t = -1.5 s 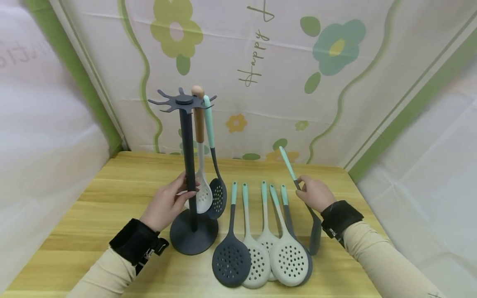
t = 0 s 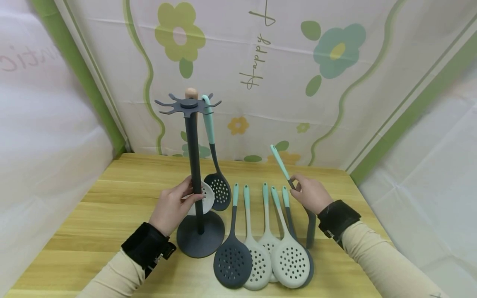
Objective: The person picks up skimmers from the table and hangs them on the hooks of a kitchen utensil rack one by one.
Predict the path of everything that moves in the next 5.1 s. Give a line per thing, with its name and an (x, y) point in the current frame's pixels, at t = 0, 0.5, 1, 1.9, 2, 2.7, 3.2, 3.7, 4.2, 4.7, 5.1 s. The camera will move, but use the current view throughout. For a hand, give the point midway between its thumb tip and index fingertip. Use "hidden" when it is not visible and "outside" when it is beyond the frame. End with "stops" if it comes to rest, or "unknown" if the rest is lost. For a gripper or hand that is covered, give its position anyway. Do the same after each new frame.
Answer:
dark gray skimmer with mint handle: (302, 199) (299, 196) (294, 194) (288, 190) (288, 190) (283, 190) (280, 188) (278, 187) (275, 187) (273, 186) (267, 184)
right hand: (292, 187) (289, 186) (284, 186) (278, 185) (278, 184) (273, 184) (271, 183) (268, 182) (265, 182) (263, 182) (259, 182)

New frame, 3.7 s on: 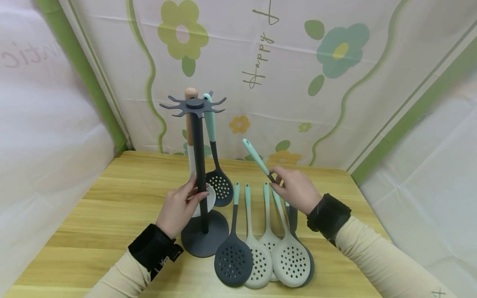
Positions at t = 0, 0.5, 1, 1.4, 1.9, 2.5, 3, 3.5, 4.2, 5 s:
dark gray skimmer with mint handle: (279, 187) (276, 186) (274, 185) (268, 183) (263, 184) (258, 179) (253, 177) (248, 175) (246, 170) (246, 161)
right hand: (270, 182) (267, 181) (264, 181) (261, 181) (257, 182) (253, 178) (249, 178) (244, 177) (244, 173) (243, 163)

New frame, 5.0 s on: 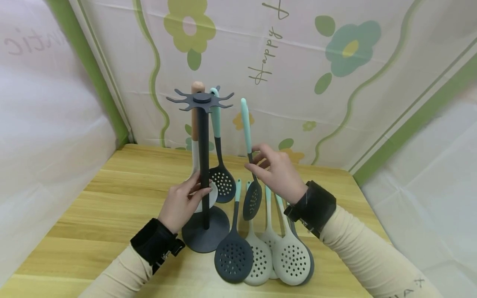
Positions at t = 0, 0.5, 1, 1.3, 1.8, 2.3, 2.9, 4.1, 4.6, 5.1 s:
dark gray skimmer with mint handle: (250, 159) (250, 155) (248, 152) (248, 152) (247, 151) (247, 152) (246, 152) (234, 156) (232, 156) (230, 156)
right hand: (248, 160) (247, 156) (244, 150) (244, 150) (244, 151) (243, 151) (242, 151) (229, 156) stops

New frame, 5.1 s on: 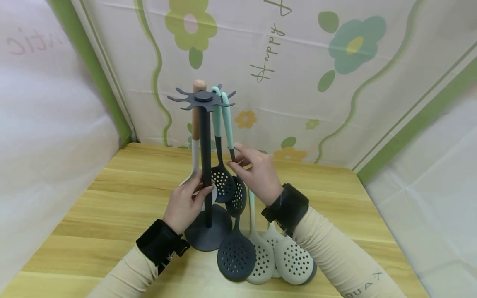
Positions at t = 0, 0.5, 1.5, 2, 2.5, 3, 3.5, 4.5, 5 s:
right hand: (228, 154) (232, 157) (251, 166) (255, 168) (261, 174) (268, 179) (273, 185) (281, 196) (284, 204)

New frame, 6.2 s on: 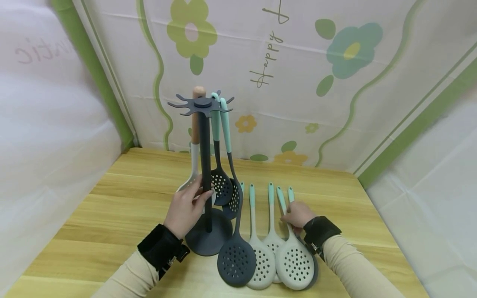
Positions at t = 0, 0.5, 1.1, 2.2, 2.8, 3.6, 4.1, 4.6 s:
white skimmer with mint handle: (292, 238) (293, 237) (293, 230) (292, 221) (290, 215) (287, 209) (286, 206) (285, 205)
right hand: (285, 223) (286, 223) (286, 214) (283, 203) (281, 198) (278, 194) (276, 193) (275, 191)

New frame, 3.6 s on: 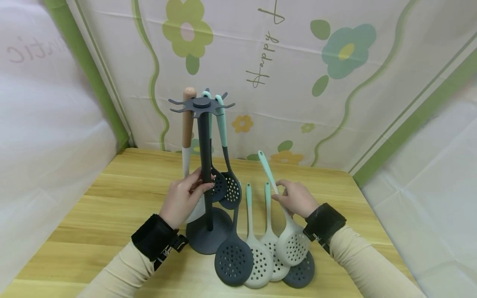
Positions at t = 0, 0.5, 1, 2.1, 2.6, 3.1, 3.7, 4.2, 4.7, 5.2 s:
white skimmer with mint handle: (283, 207) (282, 205) (281, 203) (279, 198) (278, 196) (276, 191) (274, 188) (272, 185) stops
right hand: (274, 192) (273, 191) (271, 190) (270, 186) (270, 184) (269, 183) stops

